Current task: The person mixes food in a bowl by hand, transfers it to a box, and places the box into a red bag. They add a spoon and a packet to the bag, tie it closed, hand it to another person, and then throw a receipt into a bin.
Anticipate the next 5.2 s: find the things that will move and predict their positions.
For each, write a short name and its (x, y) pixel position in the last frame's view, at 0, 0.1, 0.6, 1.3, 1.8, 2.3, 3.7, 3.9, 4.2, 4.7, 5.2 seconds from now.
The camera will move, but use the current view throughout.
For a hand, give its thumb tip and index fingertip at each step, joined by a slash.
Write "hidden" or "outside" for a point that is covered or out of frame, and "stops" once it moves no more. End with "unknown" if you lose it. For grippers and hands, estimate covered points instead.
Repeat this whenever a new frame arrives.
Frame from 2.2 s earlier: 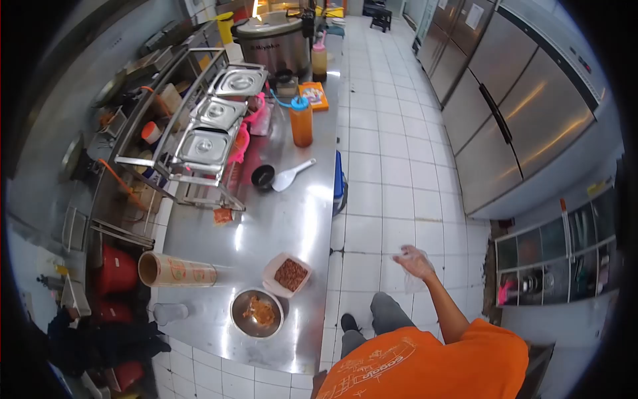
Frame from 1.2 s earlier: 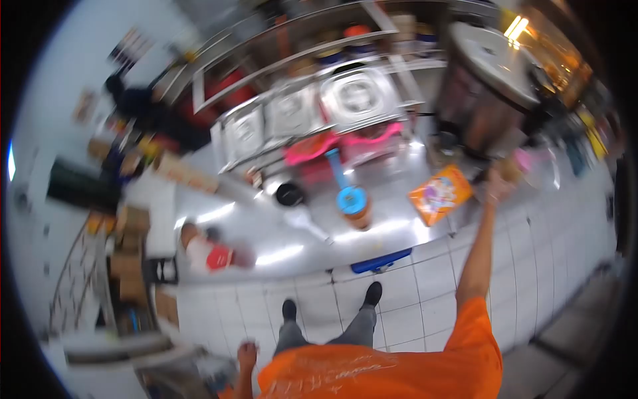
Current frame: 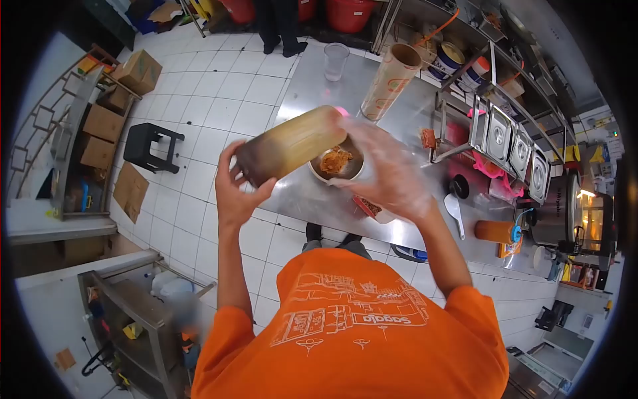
sauce squeeze bottle with pink cap: (291, 146) (286, 137) (350, 115) (351, 107) (360, 105) (354, 104) (316, 108) (317, 107) stops
left hand: (276, 179)/(246, 142) (288, 159)/(261, 120) (333, 143)/(334, 104) (344, 127)/(342, 101) (351, 120)/(352, 99) (345, 123)/(346, 99) (303, 95)/(321, 99) (303, 96)/(322, 100) (302, 93)/(325, 104) (301, 99)/(322, 116) (318, 152)/(319, 151)
right hand: (340, 176)/(343, 132) (317, 161)/(311, 116) (332, 131)/(350, 101) (340, 115)/(354, 93) (345, 109)/(364, 90) (340, 111)/(361, 93) (330, 160)/(330, 144) (326, 155)/(334, 144) (330, 161)/(332, 148) (321, 163)/(326, 149) (324, 156)/(329, 148)

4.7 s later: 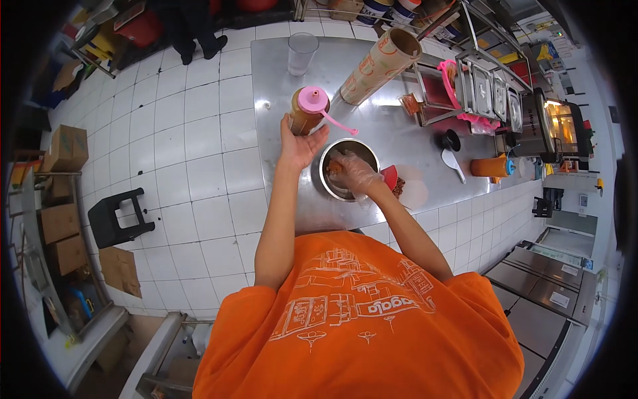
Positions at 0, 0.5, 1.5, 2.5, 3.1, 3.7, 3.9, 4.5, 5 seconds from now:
left hand: (287, 115)/(314, 124) (328, 167)/(324, 162) stops
right hand: (337, 176)/(333, 159) (342, 171)/(342, 160) (346, 164)/(347, 153) (344, 169)/(350, 158) (339, 173)/(347, 147) (343, 173)/(355, 162) (342, 170)/(351, 159) (338, 171)/(347, 154) (341, 172)/(341, 157)

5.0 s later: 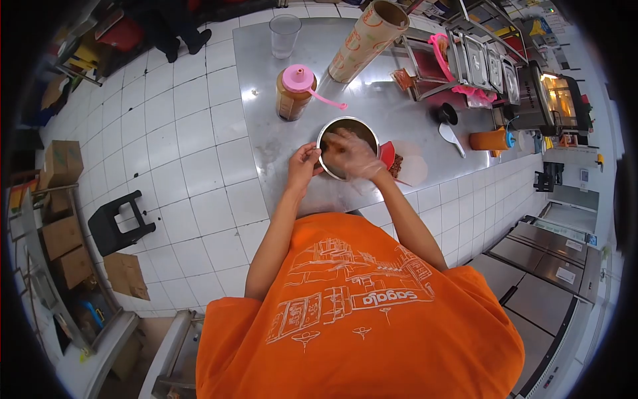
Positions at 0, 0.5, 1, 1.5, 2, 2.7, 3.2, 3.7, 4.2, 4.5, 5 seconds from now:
right hand: (334, 152)/(333, 137) (335, 145)/(342, 137) (329, 156)/(338, 141) (329, 151)/(336, 134) (334, 151)/(351, 127) (353, 156)/(353, 135) (333, 155)/(334, 141) (333, 146)/(335, 134) (351, 156)/(345, 141) (324, 151)/(329, 137) (327, 151)/(337, 129)

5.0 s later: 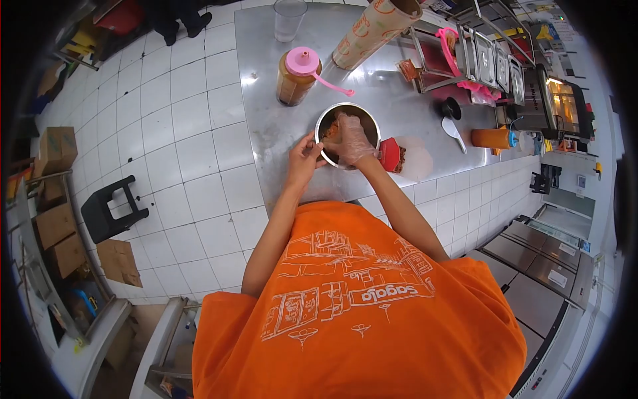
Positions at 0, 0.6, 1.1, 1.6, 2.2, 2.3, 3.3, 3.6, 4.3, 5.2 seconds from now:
fried chicken piece: (333, 132) (337, 140) (331, 132) (338, 135) (341, 142) (340, 141) (335, 126) (330, 133) (334, 153) (346, 137)
right hand: (328, 139)/(339, 116) (332, 146)/(338, 135) (328, 140)/(332, 128) (337, 125)/(339, 120) (364, 146)/(356, 141) (360, 143)/(357, 135) (335, 126)/(341, 122) (330, 136)/(331, 128) (334, 155)/(333, 146) (347, 143)/(341, 123)

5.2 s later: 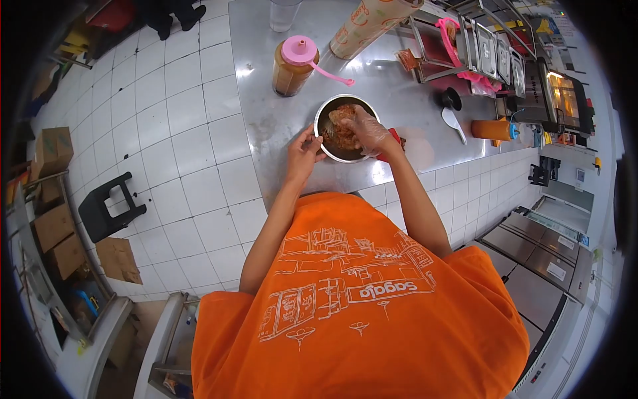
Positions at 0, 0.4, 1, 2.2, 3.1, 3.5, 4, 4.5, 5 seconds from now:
fried chicken piece: (345, 128) (342, 126) (343, 117) (335, 127) (328, 130) (346, 122) (429, 135) (419, 149) (400, 153)
left hand: (322, 138)/(316, 125) (320, 136)/(314, 124) (320, 136)/(313, 123) (322, 137)/(313, 124) (321, 136)/(313, 124) (322, 136)/(314, 124) (310, 137)/(302, 127) (398, 167)/(395, 134) (392, 168)/(389, 138)
right hand: (346, 134)/(339, 113) (346, 139)/(343, 110) (350, 135)/(354, 119) (343, 140)/(338, 113) (332, 136)/(340, 127) (348, 123)/(346, 114) (458, 146)/(439, 122) (419, 147)/(418, 137) (406, 150)/(404, 146)

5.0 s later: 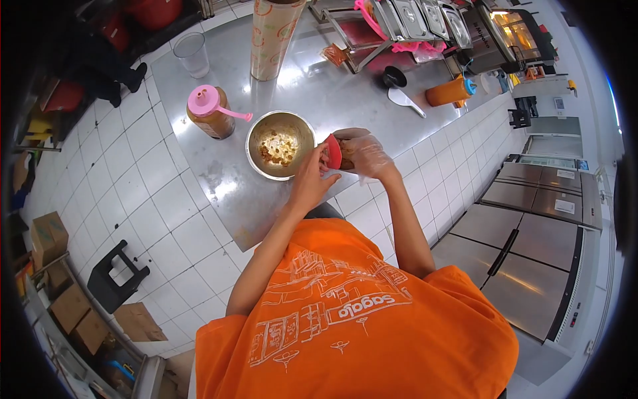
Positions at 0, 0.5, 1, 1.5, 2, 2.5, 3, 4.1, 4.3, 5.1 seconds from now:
red plastic bag: hidden hidden hidden hidden hidden (223, 135) (223, 135) (227, 139) (199, 144) (219, 189)
pack of red plastic bags: hidden hidden hidden hidden hidden (185, 181) (216, 128) (207, 120) (216, 119) (215, 116)
left hand: (339, 175)/(326, 145) (371, 176)/(364, 160) (271, 174)/(267, 174) (264, 156)/(257, 157) (288, 175)/(279, 171) (232, 293)/(227, 293) (198, 201)/(199, 199) (222, 154)/(221, 158) (223, 152)/(222, 155) (220, 150)/(218, 148)
right hand: (351, 150)/(348, 146) (369, 113)/(355, 105) (278, 176)/(275, 174) (310, 168)/(306, 157) (318, 215)/(317, 205) (250, 282)/(245, 277) (216, 166)/(222, 164) (214, 150)/(217, 152) (193, 156)/(196, 158) (216, 240)/(220, 238)

